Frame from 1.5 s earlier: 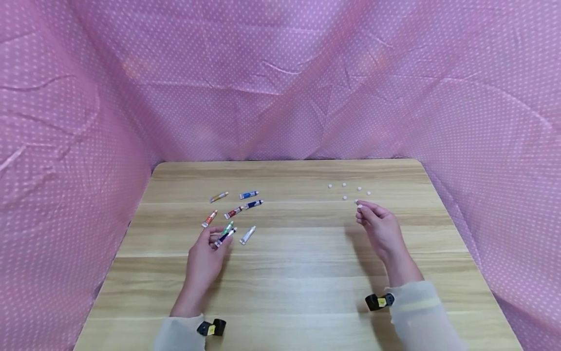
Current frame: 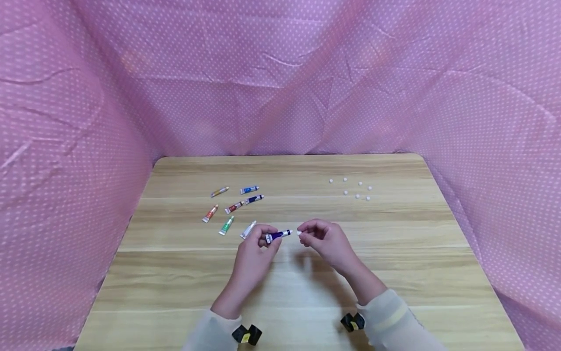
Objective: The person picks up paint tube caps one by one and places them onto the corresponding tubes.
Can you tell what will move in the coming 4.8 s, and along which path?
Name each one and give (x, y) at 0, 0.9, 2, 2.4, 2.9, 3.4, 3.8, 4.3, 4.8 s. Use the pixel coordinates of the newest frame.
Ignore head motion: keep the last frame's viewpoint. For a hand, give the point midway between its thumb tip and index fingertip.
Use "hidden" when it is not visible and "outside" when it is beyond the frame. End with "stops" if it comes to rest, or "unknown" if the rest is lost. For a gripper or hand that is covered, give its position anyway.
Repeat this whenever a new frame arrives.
purple paint tube: (278, 235) (283, 240) (289, 242) (290, 241) (292, 243) (296, 243) (300, 239) (300, 235) (296, 223)
small white tube cap: (299, 233) (298, 237) (304, 240) (306, 239) (306, 242) (308, 239) (310, 237) (312, 235) (308, 224)
left hand: (275, 235) (281, 240) (286, 241) (287, 241) (290, 243) (294, 244) (300, 239) (298, 237) (294, 225)
right hand: (294, 234) (294, 238) (296, 236) (299, 240) (301, 242) (304, 243) (308, 239) (327, 226) (363, 203)

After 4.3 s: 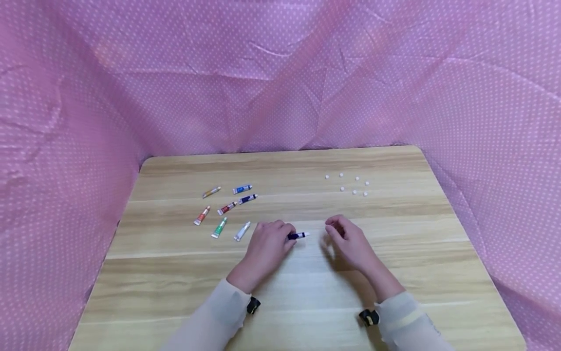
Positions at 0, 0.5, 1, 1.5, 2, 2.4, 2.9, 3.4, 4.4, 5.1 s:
purple paint tube: (295, 236) (291, 223) (291, 205) (289, 197) stops
small white tube cap: (307, 234) (303, 223) (302, 204) (300, 197) stops
small white tube cap: (366, 193) (366, 193) (366, 193) (366, 193) (366, 193) (366, 193) (366, 193) (367, 193) (375, 191) (385, 191)
left hand: (292, 238) (289, 224) (288, 207) (286, 199) (287, 195) (286, 194) (263, 191) (229, 203) (217, 230) (216, 233)
right hand: (322, 225) (360, 200) (363, 195) (359, 194) (359, 194) (361, 195) (362, 193) (364, 193) (371, 189) (377, 188)

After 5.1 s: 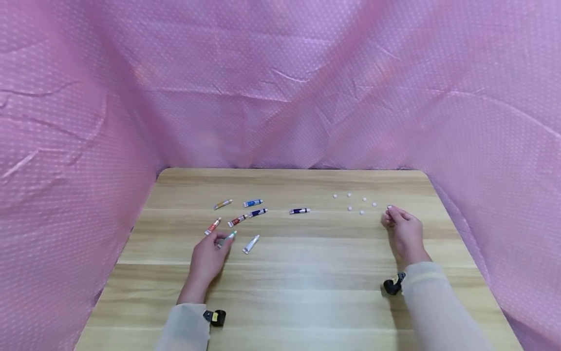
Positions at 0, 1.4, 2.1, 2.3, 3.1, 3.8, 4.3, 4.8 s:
green paint tube: (227, 240) (281, 249) (293, 247) (295, 246) (299, 248) stops
small white tube cap: (388, 208) (349, 236) (322, 241) (316, 243) (312, 246) stops
left hand: (226, 236) (275, 250) (287, 248) (289, 247) (292, 249) stops
right hand: (382, 206) (345, 236) (318, 242) (312, 244) (307, 247) stops

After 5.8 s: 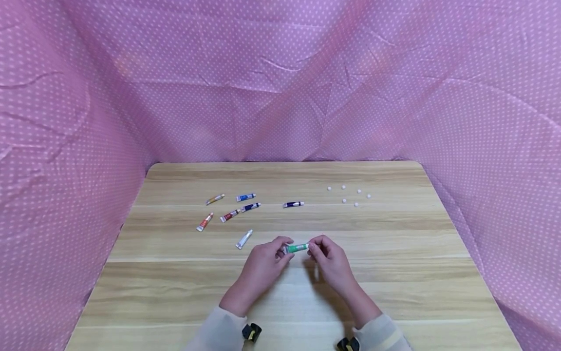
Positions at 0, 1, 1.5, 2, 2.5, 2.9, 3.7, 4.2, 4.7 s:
green paint tube: (295, 249) (302, 243) (300, 230) (299, 222) (298, 219) stops
small white tube cap: (309, 246) (314, 243) (312, 229) (310, 220) (309, 217) stops
left hand: (290, 248) (296, 243) (294, 233) (293, 225) (292, 221) (292, 219) (276, 216) (256, 221) (241, 230)
right hand: (304, 246) (319, 238) (340, 221) (353, 207) (355, 204) stops

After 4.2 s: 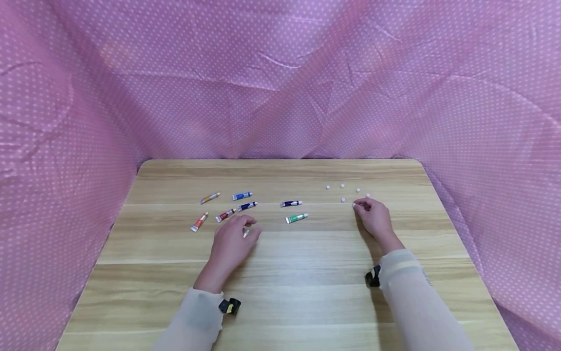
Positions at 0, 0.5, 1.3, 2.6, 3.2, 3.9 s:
white paint tube: (245, 234) (240, 240) (241, 242) (245, 239) (258, 239) (273, 238)
small white tube cap: (354, 204) (357, 205) (370, 202) (365, 222) (346, 225) (322, 231)
left hand: (255, 225) (239, 234) (237, 244) (240, 240) (252, 240) (268, 239)
right hand: (351, 204) (355, 204) (363, 204) (361, 222) (343, 225) (317, 230)

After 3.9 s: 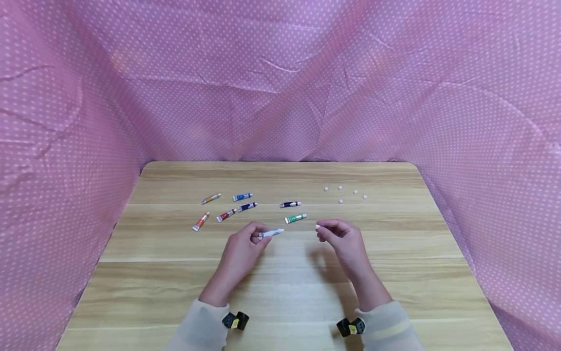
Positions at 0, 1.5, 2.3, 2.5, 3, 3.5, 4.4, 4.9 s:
white paint tube: (271, 233) (288, 239) (292, 241) (292, 239) (290, 238) (291, 240) (295, 245) (298, 241)
small white tube cap: (317, 227) (302, 238) (307, 239) (307, 238) (305, 237) hidden hidden (311, 240)
left hand: (266, 234) (284, 240) (286, 240) (285, 239) (284, 237) (286, 240) (291, 244) (291, 242)
right hand: (313, 226) (298, 239) (305, 235) (302, 236) (300, 237) (300, 238) (304, 245) (310, 240)

